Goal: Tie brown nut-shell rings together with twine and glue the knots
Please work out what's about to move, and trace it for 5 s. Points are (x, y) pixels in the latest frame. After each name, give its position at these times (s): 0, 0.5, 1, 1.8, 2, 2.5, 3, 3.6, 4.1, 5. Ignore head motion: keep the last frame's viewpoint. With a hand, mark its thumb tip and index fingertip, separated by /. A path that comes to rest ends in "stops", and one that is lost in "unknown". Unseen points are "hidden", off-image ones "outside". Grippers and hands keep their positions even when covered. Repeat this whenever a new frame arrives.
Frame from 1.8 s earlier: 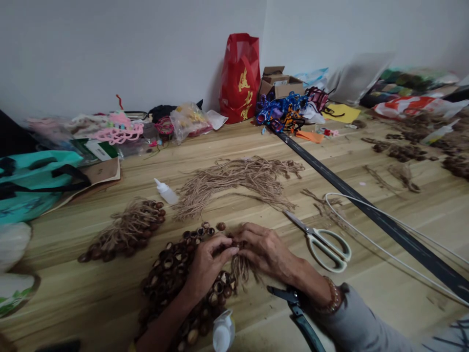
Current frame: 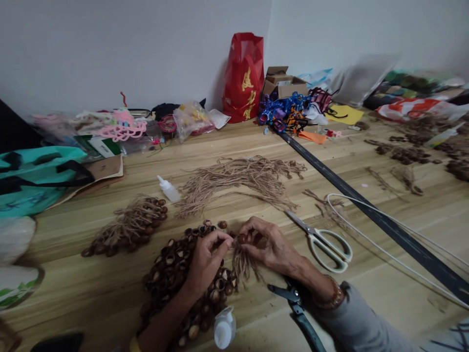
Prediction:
left hand: (231, 241)/(233, 247) (240, 249)/(237, 247) (239, 247)/(237, 251) (237, 243)/(237, 241) (239, 247)/(238, 242) (235, 243)/(239, 238) (236, 244)/(239, 238) (240, 250)/(241, 242) (238, 248)/(240, 242) (238, 244)/(240, 241)
right hand: (245, 246)/(242, 241) (241, 252)/(234, 245) (239, 252)/(235, 247) (241, 249)/(232, 241) (241, 250)/(231, 240) (254, 226)/(255, 234) (252, 225)/(261, 238) (258, 217)/(270, 239) (260, 214)/(269, 239) (249, 229)/(242, 236)

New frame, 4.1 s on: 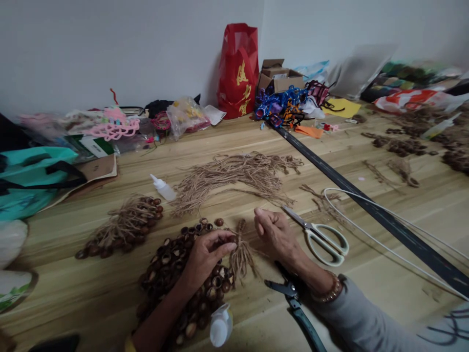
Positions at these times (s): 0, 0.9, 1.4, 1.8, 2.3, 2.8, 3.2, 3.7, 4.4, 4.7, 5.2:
brown nut-shell ring: hidden hidden hidden hidden hidden hidden hidden hidden (243, 228) (251, 227) (262, 232)
right hand: (255, 211)/(264, 236) (244, 227)/(238, 233) (248, 218)/(243, 219) (249, 219)/(242, 215) (256, 208)/(256, 232) (248, 231)/(237, 213) (233, 248)/(227, 238) (233, 248)/(228, 244) (245, 234)/(240, 231) (254, 233)/(249, 231) (265, 236)/(260, 233)

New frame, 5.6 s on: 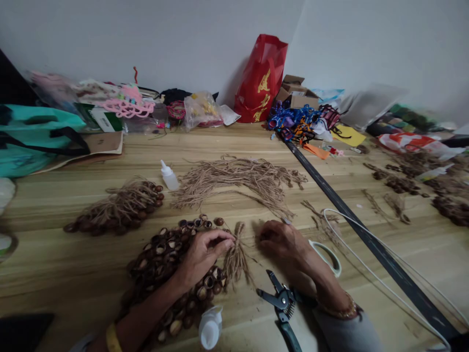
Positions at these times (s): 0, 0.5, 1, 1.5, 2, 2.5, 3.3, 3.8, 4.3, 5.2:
small knotted twine bundle: (236, 255) (237, 254) (237, 254) (237, 254) (236, 254) (235, 256) (232, 241) (233, 246) (234, 235) (238, 231)
left hand: (231, 242)/(235, 243) (232, 242)/(234, 244) (229, 237)/(227, 248) (222, 229)/(228, 235) (224, 232)/(228, 230) (218, 225)/(221, 222) (206, 239)/(207, 237) (209, 239)/(208, 237) (209, 237)/(210, 232) (219, 253)/(220, 245)
right hand: (265, 243)/(261, 240) (270, 227)/(269, 228) (276, 225)/(275, 229) (263, 241)/(261, 243) (255, 256)/(251, 260) (256, 259)/(252, 260) (222, 260)/(221, 265) (226, 259)/(227, 264) (216, 264)/(203, 255) (218, 261)/(214, 256)

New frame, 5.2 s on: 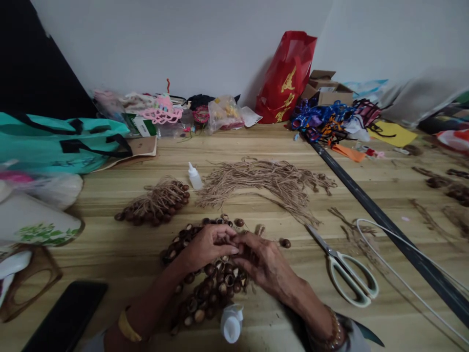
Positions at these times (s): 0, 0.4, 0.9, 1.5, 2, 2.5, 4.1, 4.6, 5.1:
small knotted twine bundle: (259, 233) (253, 247) stops
left hand: (240, 252)/(240, 245) (233, 250)/(234, 252) (232, 254)/(236, 256) (232, 254)/(241, 247) (233, 251)/(241, 240) (233, 245)/(240, 236) (222, 227)/(227, 219) (220, 224)/(225, 214) (220, 224)/(224, 215)
right hand: (239, 260)/(235, 254) (244, 269)/(233, 266) (244, 280)/(232, 269) (241, 278)/(230, 270) (231, 291)/(222, 290) (225, 287)/(214, 283) (200, 301)/(196, 306) (184, 317)/(175, 330) (195, 311)/(192, 308)

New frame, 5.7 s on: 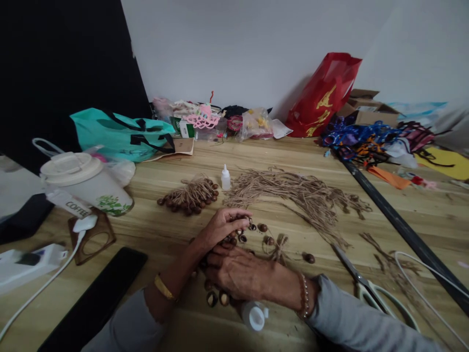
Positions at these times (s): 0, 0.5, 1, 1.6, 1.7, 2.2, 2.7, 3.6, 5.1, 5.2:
small knotted twine bundle: (278, 249) (278, 249) (278, 249) (278, 249) (287, 263) (300, 263) (290, 265) (286, 268) (282, 270) (281, 270)
brown nut-shell ring: hidden (272, 256) (296, 245) (292, 252) (290, 253) (301, 247) hidden hidden hidden hidden
left hand: (251, 224)/(253, 217) (261, 247)/(265, 238) (263, 263)/(272, 262) (258, 263)/(272, 259) (268, 258)/(277, 255) (287, 252)/(287, 243) (283, 251)/(285, 243) (280, 251)/(290, 259) (286, 257)/(286, 264) (286, 257)/(286, 265)

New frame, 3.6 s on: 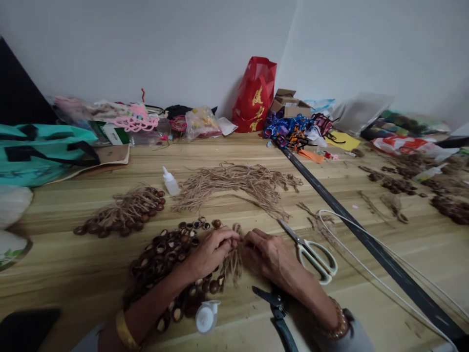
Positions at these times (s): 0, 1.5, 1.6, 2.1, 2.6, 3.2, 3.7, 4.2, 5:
small knotted twine bundle: (233, 258) (232, 261) (231, 261) (232, 261) (232, 262) (231, 263) stops
left hand: (231, 243)/(241, 247) (238, 247)/(239, 254) (238, 247)/(239, 254) (239, 249)/(241, 252) (240, 248)/(241, 252) (235, 246)/(243, 235) (231, 232)/(239, 228) (234, 229)/(246, 231) (233, 240)/(235, 231)
right hand: (249, 248)/(244, 252) (247, 242)/(251, 253) (247, 243)/(249, 252) (249, 246)/(247, 253) (243, 246)/(249, 253) (246, 243)/(248, 253) (240, 253)/(239, 255) (232, 252)/(227, 243) (239, 250)/(233, 235)

